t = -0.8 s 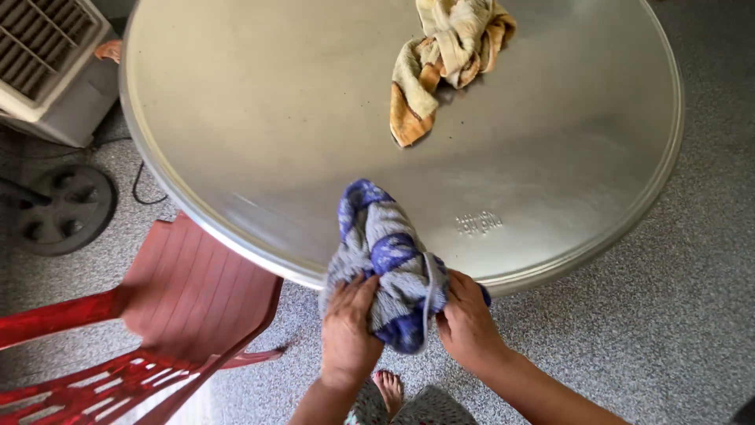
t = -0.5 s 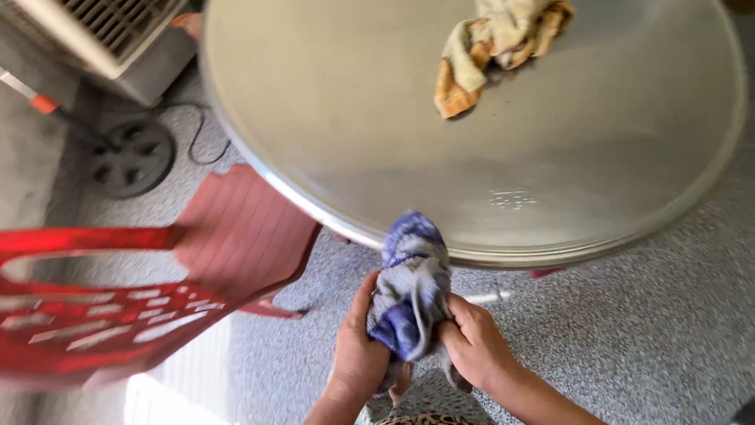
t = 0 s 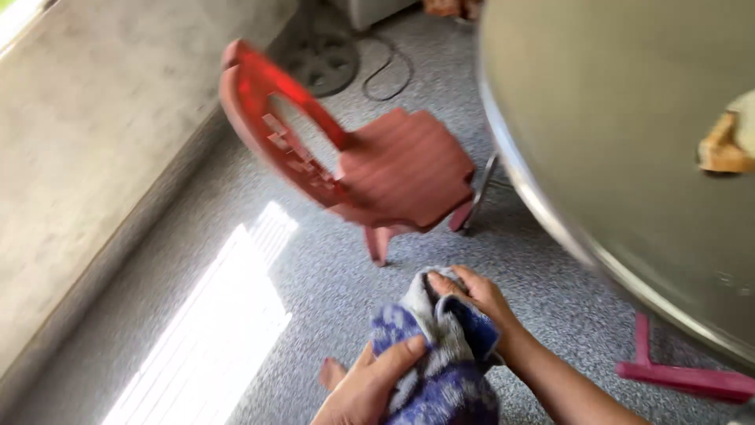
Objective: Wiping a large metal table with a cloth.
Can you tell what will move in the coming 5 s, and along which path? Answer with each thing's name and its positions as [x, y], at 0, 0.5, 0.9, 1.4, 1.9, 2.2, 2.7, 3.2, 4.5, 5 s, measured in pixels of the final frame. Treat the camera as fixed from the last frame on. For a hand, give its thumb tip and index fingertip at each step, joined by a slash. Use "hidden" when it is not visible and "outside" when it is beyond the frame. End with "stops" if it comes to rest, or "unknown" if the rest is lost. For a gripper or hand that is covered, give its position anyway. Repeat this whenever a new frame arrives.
blue and gray patterned towel: [436, 348] [166, 355] [111, 249] [102, 90] outside outside outside outside outside outside
left hand: [410, 340]/[426, 327] [105, 345]/[162, 323] [76, 260]/[129, 246] [76, 113]/[133, 105] outside outside outside outside outside outside
right hand: [437, 276]/[440, 273] [158, 300]/[147, 315] [75, 162]/[54, 192] [99, 19]/[88, 37] outside outside outside outside [567, 10]/[608, 29] [578, 1]/[607, 26]

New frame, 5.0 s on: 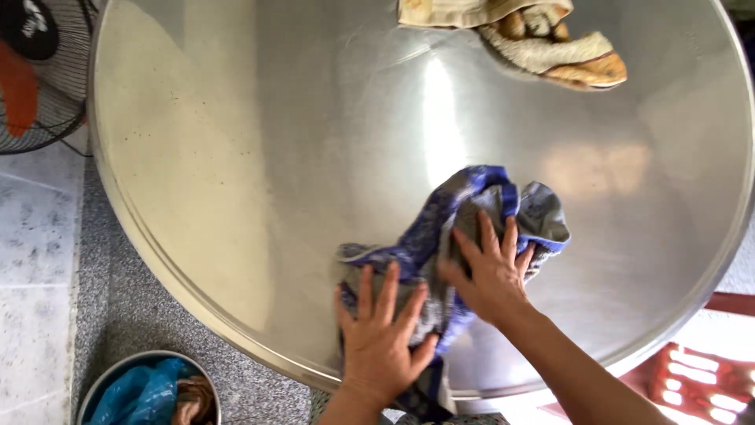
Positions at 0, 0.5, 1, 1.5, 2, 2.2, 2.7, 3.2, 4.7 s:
blue and gray patterned towel: [442, 266] [217, 188] [252, 81] [405, 179] [276, 241] [297, 219] [422, 341] [283, 251] [413, 225]
left hand: [433, 338]/[424, 287] [209, 223]/[189, 177] [226, 69]/[197, 39] [374, 196]/[387, 154] [244, 274]/[247, 227] [272, 226]/[269, 208] [386, 412]/[378, 379] [231, 296]/[228, 265] [335, 221]/[350, 202]
right hand: [434, 283]/[448, 230] [226, 211]/[238, 175] [270, 67]/[294, 41] [422, 190]/[461, 165] [296, 287]/[304, 248] [331, 248]/[344, 223] [472, 362]/[488, 365] [280, 313]/[291, 267] [396, 269]/[443, 263]

